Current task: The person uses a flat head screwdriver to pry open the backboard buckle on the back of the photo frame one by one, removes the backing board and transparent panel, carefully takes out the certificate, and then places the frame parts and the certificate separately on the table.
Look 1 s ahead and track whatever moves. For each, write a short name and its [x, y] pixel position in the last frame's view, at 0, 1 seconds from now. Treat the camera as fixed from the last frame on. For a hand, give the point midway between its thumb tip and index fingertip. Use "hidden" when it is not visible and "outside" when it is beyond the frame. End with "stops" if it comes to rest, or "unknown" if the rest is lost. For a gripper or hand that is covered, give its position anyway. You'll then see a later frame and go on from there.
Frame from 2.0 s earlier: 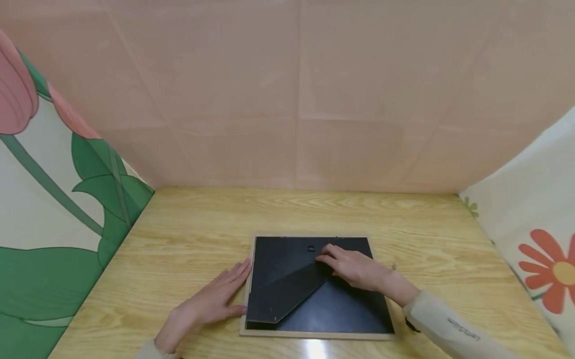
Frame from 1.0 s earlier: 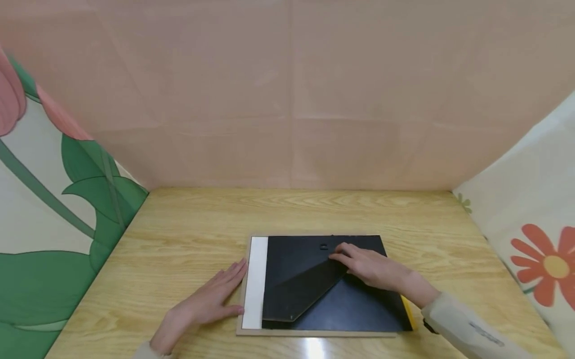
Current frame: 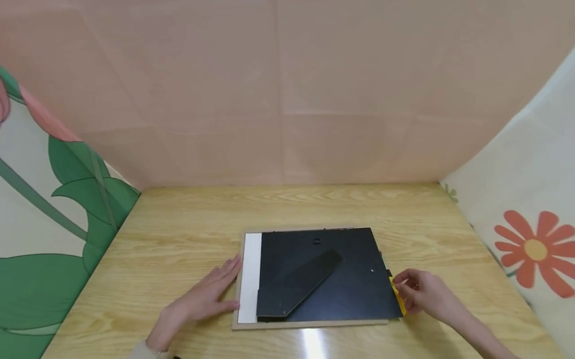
right hand: [405, 286] [407, 300]

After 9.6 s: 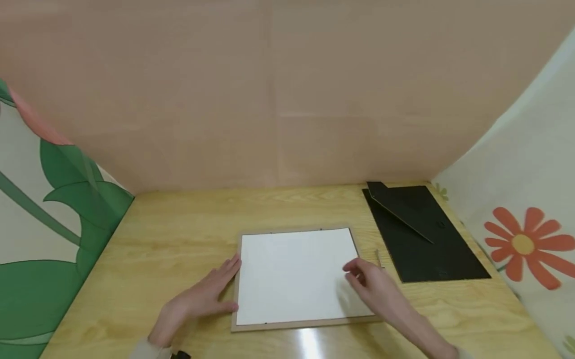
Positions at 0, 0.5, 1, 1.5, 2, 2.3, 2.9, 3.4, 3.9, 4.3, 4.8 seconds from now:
right hand: [356, 275] [265, 291] [255, 296] [255, 290] [253, 285] [254, 282] [247, 280] [253, 274] [258, 287] [256, 286] [272, 270]

